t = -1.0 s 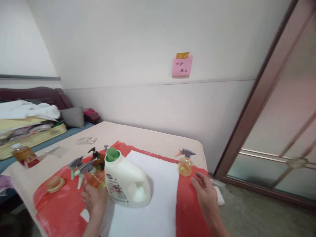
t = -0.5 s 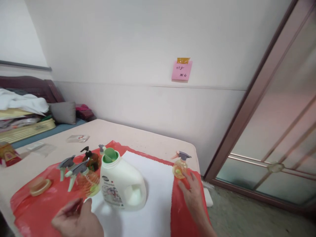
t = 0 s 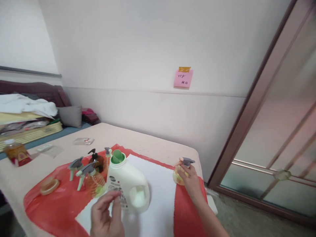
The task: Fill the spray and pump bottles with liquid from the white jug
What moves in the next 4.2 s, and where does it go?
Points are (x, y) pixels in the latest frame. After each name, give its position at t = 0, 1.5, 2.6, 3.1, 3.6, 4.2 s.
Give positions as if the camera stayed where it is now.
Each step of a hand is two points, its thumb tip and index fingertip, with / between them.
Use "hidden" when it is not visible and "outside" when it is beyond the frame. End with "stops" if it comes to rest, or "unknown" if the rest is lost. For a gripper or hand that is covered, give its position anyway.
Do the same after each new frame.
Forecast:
yellow translucent spray bottle: (179, 176) (134, 226) (140, 205) (134, 159) (117, 145) (115, 144)
gray and pink spray head: (187, 162) (91, 203) (5, 236) (13, 225) (15, 221) (4, 227)
left hand: (118, 196)/(111, 197) (110, 191)/(117, 199) (45, 199)/(59, 199) (54, 195)/(64, 197) (55, 194)/(62, 198) (46, 197)/(57, 201)
right hand: (180, 168)/(178, 164) outside/(148, 211) (147, 222)/(153, 190) (135, 159)/(142, 145) (111, 136)/(123, 130) (108, 135)/(121, 129)

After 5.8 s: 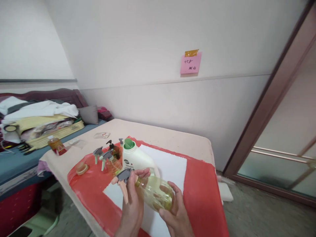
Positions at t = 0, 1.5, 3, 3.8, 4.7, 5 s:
yellow translucent spray bottle: (157, 194) (154, 202) (153, 208) (119, 187) (120, 183) (118, 182)
gray and pink spray head: (123, 176) (128, 173) (130, 170) (102, 164) (101, 164) (97, 165)
white detergent jug: (139, 161) (139, 161) (139, 161) (139, 161) (141, 168) (156, 160)
left hand: (132, 172)/(141, 172) (137, 172)/(141, 177) (140, 172)/(145, 180) (112, 165)/(113, 166) (108, 162)/(110, 162) (106, 163)/(110, 164)
right hand: (163, 209)/(170, 184) (151, 223)/(160, 187) (167, 195)/(146, 208) (170, 185)/(162, 194) (148, 161)/(150, 164) (165, 160)/(166, 156)

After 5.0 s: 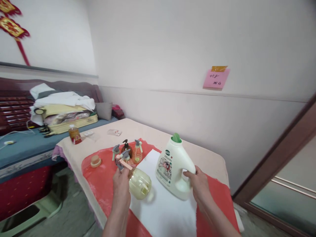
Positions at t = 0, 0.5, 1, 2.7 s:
yellow translucent spray bottle: (140, 184) (144, 185) (157, 199) (138, 174)
gray and pink spray head: (121, 162) (127, 161) (143, 169) (137, 163)
white detergent jug: (175, 169) (185, 167) stops
left hand: (130, 162)/(131, 163) (136, 163)/(136, 164) (151, 170)/(150, 173) (142, 175)/(137, 167)
right hand: (185, 171)/(186, 167) (190, 169)/(194, 170) (177, 203)/(176, 195) (189, 197)/(183, 197)

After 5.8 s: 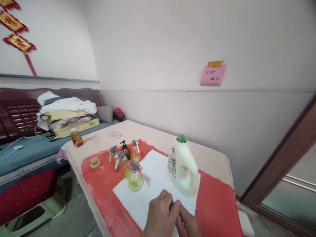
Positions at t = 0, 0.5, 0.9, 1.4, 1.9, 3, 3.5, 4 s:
left hand: (175, 200)/(172, 212) (159, 180)/(166, 204) (158, 178)/(165, 204) (160, 179)/(167, 205) (164, 183)/(167, 205) (167, 185)/(170, 206) stops
right hand: (171, 207)/(170, 214) (186, 196)/(182, 225) (193, 191)/(186, 222) (192, 190)/(187, 220) unknown

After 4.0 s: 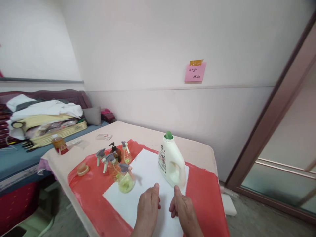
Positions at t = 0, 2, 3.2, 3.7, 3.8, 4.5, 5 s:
yellow translucent spray bottle: (126, 182) (126, 182) (126, 182) (126, 182) (126, 182) (128, 180) (157, 191)
gray and pink spray head: (125, 169) (125, 169) (125, 169) (125, 169) (125, 169) (125, 169) (134, 171)
left hand: (156, 183)/(160, 203) (168, 194)/(173, 209) (167, 201)/(169, 200) (166, 192)/(169, 206) (161, 188)/(162, 200) (129, 171)/(125, 168) (143, 173)/(145, 171)
right hand: (176, 185)/(171, 211) (173, 196)/(170, 218) (171, 197)/(167, 216) (168, 193)/(169, 214) (170, 191)/(170, 211) (169, 191)/(170, 212) (172, 186)/(163, 188)

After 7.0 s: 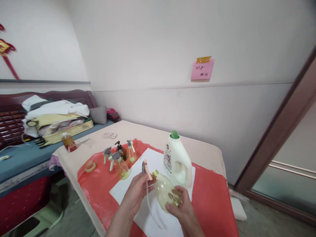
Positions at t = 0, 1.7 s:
yellow translucent spray bottle: (166, 192) (149, 195)

